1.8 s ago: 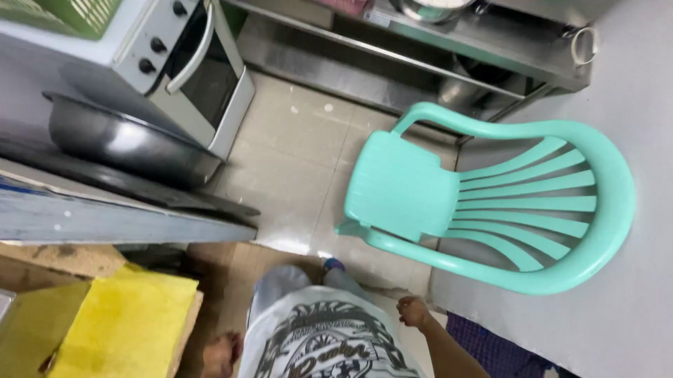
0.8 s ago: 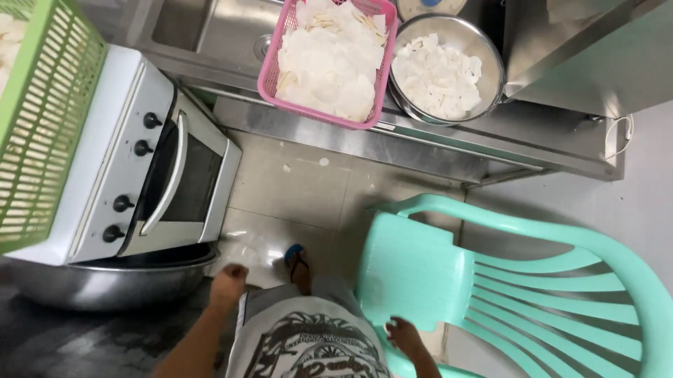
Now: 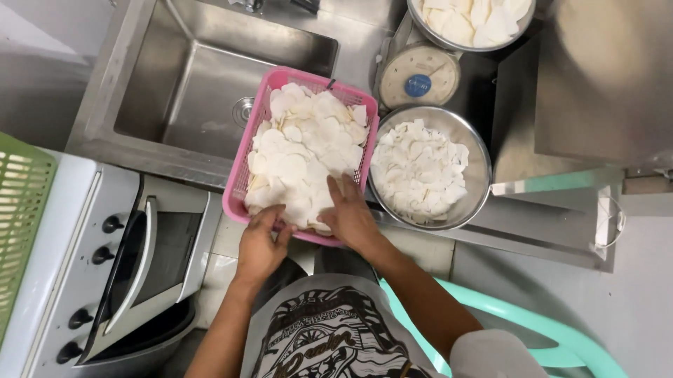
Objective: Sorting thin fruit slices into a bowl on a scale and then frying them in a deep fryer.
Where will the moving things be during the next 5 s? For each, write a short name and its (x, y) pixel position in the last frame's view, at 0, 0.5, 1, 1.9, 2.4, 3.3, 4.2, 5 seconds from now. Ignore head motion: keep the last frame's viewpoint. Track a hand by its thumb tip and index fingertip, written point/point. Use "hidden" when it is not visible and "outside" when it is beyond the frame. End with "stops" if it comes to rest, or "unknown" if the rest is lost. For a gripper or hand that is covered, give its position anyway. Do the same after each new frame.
thin white fruit slice: hidden hidden (318, 161) (306, 174) (320, 152) hidden hidden hidden
thin white fruit slice: hidden hidden hidden hidden hidden (276, 182) (303, 182) hidden
thin white fruit slice: hidden hidden hidden hidden hidden (341, 155) (419, 181) (439, 165)
left hand: (294, 229)/(284, 208) (289, 201)/(291, 186) (258, 171)/(259, 167) (254, 182)/(253, 171) (299, 211)/(298, 189) (275, 187)/(273, 179) (301, 185)/(300, 176) (289, 189)/(289, 181)
right hand: (318, 219)/(328, 178) (311, 209)/(326, 168) (310, 173)/(315, 151) (308, 172)/(314, 157) (317, 152)/(325, 142) (338, 158)/(338, 156) (423, 170)/(422, 167) (442, 169)/(439, 171)

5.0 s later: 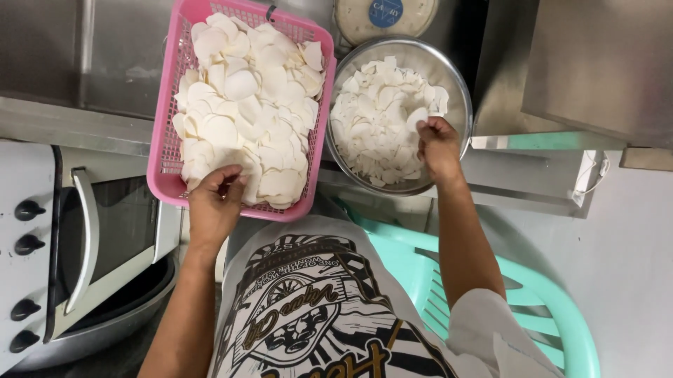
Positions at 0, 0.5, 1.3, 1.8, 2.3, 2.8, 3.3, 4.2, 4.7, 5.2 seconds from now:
thin white fruit slice: (417, 119) (408, 124) (394, 98) hidden hidden hidden hidden hidden hidden hidden
left hand: (241, 179)/(240, 167) (236, 181)/(236, 172) (238, 181)/(237, 173) (235, 181)/(233, 174) (236, 185)/(234, 177) (234, 186)/(233, 179) (223, 188)/(220, 181) (175, 282)/(173, 274) (136, 317)/(138, 311) (89, 351)/(91, 341)
right hand: (421, 124)/(418, 127) (410, 126)/(411, 122) (387, 114)/(389, 102) (368, 155)/(388, 137) (411, 121)/(416, 113) (336, 137)/(340, 116) (408, 124)/(409, 112) (243, 190)/(240, 159) (200, 193)/(198, 180) (327, 161)/(339, 142)

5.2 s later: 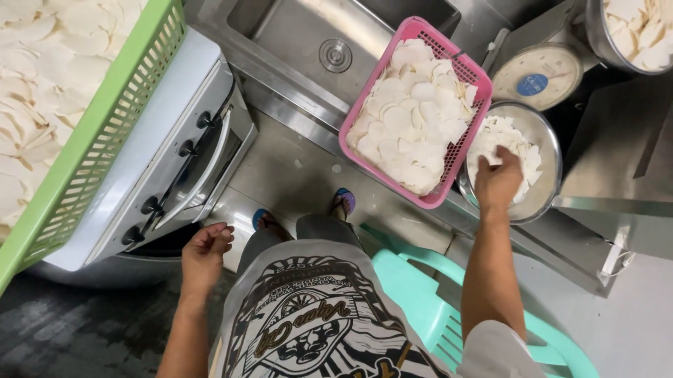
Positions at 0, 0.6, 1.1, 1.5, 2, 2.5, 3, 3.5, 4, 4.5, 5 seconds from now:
left hand: (228, 231)/(227, 225) (243, 242)/(243, 236) (240, 219)/(239, 216) (67, 200)/(32, 195) (74, 205)/(52, 201) (27, 205)/(30, 199) (10, 106)/outside (28, 105)/(14, 94) (12, 109)/(20, 105) (26, 99)/(24, 85) (40, 94)/(20, 81)
right hand: (481, 160)/(497, 149) (442, 114)/(440, 105) (447, 107)/(446, 98) (392, 109)/(392, 98) (191, 72)/(184, 57) (86, 115)/(68, 109) outside (27, 70)/(24, 69) (25, 75)/(23, 74) outside outside

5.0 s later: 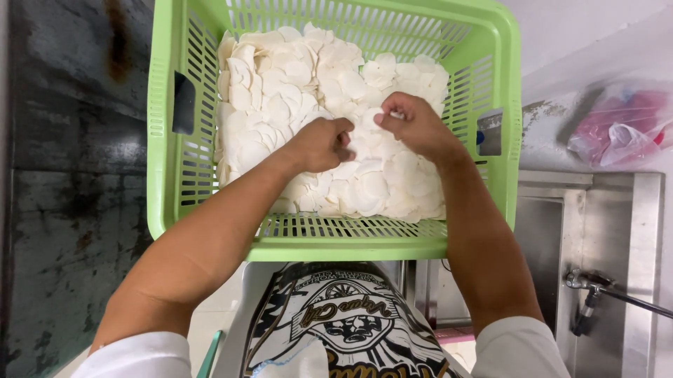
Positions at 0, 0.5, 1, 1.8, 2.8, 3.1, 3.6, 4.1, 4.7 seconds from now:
thin white fruit slice: (393, 113) (425, 110) (474, 191) (552, 322) hidden hidden hidden hidden hidden
thin white fruit slice: hidden hidden hidden (331, 114) (358, 112) (359, 141) (360, 178) (399, 131) (356, 118)
thin white fruit slice: hidden hidden hidden hidden hidden hidden hidden (321, 84) (324, 111)
left hand: (350, 158)/(350, 137) (334, 141)/(334, 129) (311, 121)/(316, 112) (332, 114)/(311, 124) (353, 103)/(348, 102) (311, 127)/(319, 117) (320, 140)/(323, 131) (331, 108)/(325, 75) (331, 123)/(339, 117)
right hand: (383, 120)/(384, 119) (413, 110)/(413, 115) (387, 117)/(385, 118) (559, 317)/(552, 310) (361, 145)/(366, 111) (360, 146)/(361, 148) (357, 187)/(358, 177) (380, 129)/(384, 128) (363, 126)/(360, 133)

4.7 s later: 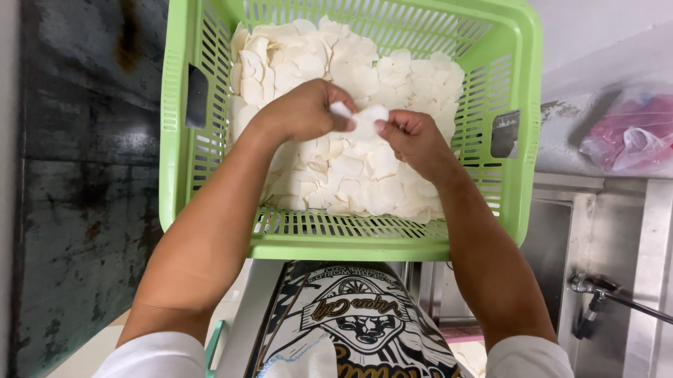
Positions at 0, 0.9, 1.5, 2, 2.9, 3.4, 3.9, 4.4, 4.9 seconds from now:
thin white fruit slice: (372, 118) (437, 111) hidden hidden hidden hidden hidden hidden hidden
thin white fruit slice: hidden hidden hidden (377, 102) (369, 131) (357, 135) (365, 123) (359, 103) (346, 93)
thin white fruit slice: hidden hidden hidden hidden hidden (383, 128) (395, 124) (420, 129) (412, 112)
left hand: (348, 122)/(356, 117) (329, 110)/(339, 101) (360, 107)/(358, 106) (368, 88)/(365, 89) (377, 124)/(357, 119) (363, 135)/(371, 119) (363, 126)/(368, 117) (362, 103)/(356, 107) (349, 96)/(343, 101)
right hand: (379, 126)/(376, 133) (442, 92)/(436, 99) (540, 356)/(529, 358) (529, 351)/(525, 359) (417, 141)/(416, 137) (392, 135)/(391, 118) (410, 117)/(400, 108) (436, 107)/(423, 112) (434, 110)/(425, 115)

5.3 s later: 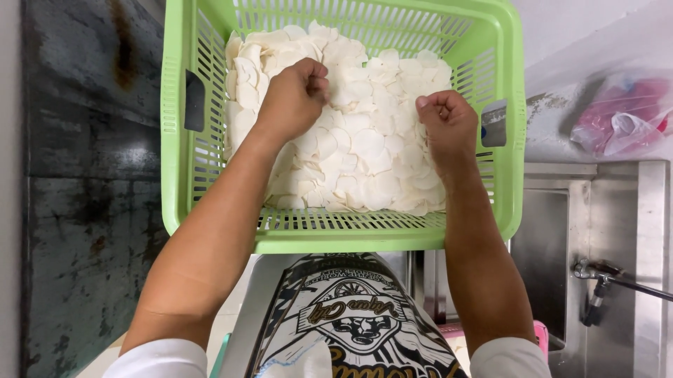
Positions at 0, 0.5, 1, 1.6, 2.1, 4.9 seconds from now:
thin white fruit slice: (409, 109) hidden hidden (583, 290) hidden hidden
left hand: (317, 94)/(326, 80) (325, 133)/(328, 121) (333, 131)/(338, 116) (358, 153)/(358, 148) (389, 233)/(352, 227) unknown
right hand: (420, 101)/(425, 110) (412, 147)/(412, 137) (419, 154)/(417, 145) (594, 303)/(599, 299) outside outside

